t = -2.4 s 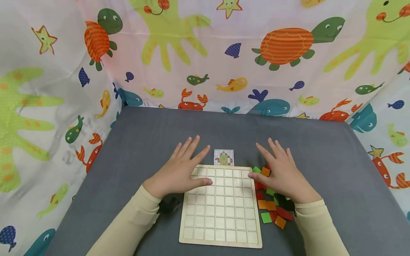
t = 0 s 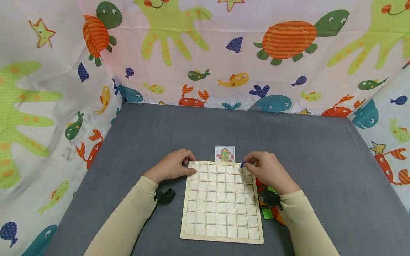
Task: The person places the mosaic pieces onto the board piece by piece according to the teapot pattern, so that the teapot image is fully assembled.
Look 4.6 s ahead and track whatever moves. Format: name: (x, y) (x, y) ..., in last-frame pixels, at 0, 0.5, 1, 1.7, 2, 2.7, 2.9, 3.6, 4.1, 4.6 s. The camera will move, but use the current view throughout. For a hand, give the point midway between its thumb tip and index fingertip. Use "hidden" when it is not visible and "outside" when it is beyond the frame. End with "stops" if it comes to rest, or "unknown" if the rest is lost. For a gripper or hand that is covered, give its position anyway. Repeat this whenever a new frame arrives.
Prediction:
blue semicircle tile: (242, 165) (222, 167) stops
orange square tile: (267, 167) (267, 167) (267, 167) (267, 167) (267, 167) hidden hidden (267, 167) (261, 163) (239, 165)
right hand: (245, 164) (224, 169) (223, 169) (222, 171) (223, 173) (253, 163) (260, 164) (266, 167) (261, 165) (240, 166)

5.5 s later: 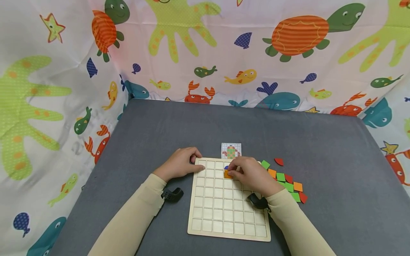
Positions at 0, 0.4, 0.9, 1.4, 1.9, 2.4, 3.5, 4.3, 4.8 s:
red quarter-circle tile: (279, 161) (279, 161) (279, 161) (278, 160) (277, 160) (276, 157) (239, 173) stops
right hand: (229, 173) (229, 173) (246, 164) (272, 159) (275, 161) (276, 158) (240, 170) (236, 174) (242, 168)

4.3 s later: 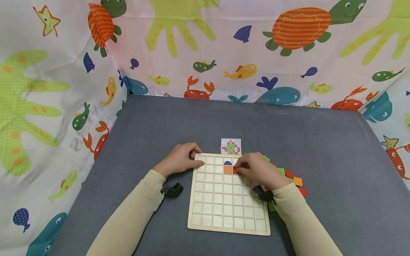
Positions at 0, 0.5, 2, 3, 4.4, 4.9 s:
red quarter-circle tile: hidden hidden (262, 172) (217, 166) (218, 170) (219, 170)
right hand: (236, 170) (242, 164) (264, 173) (219, 165) (219, 169) (248, 162)

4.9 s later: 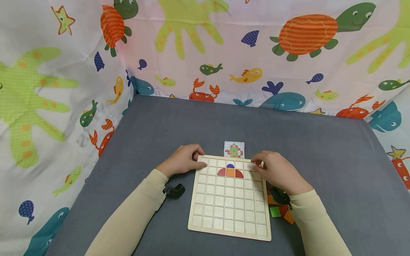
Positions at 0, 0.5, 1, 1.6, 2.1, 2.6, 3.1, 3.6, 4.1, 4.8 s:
green square tile: (268, 164) (268, 164) (268, 163) (265, 164) (248, 174) (241, 182) stops
right hand: (252, 165) (267, 165) (267, 165) (266, 166) (249, 175) (243, 183) (242, 183) (250, 176) (274, 178) (281, 186)

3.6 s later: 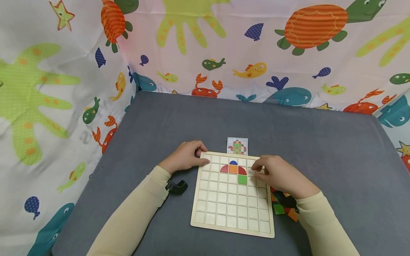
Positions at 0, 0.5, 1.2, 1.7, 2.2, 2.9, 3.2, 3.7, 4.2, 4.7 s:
green square tile: hidden hidden (288, 183) (287, 181) (266, 181) (237, 179) (234, 178) stops
right hand: (253, 174) (278, 176) (285, 184) (285, 183) (265, 181) (239, 179) (233, 179) (232, 179) (235, 179) (259, 166)

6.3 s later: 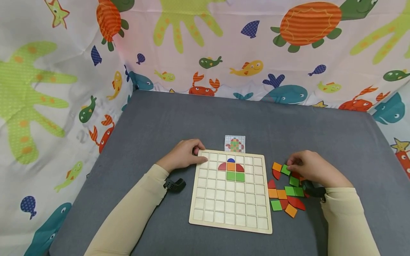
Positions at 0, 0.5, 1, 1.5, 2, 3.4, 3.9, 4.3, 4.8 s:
green square tile: (286, 170) (271, 168) (248, 166) (231, 167) (222, 171) (222, 174) stops
right hand: (287, 169) (272, 166) (250, 164) (232, 166) (224, 169) (228, 172) (243, 167) (257, 163) (276, 166)

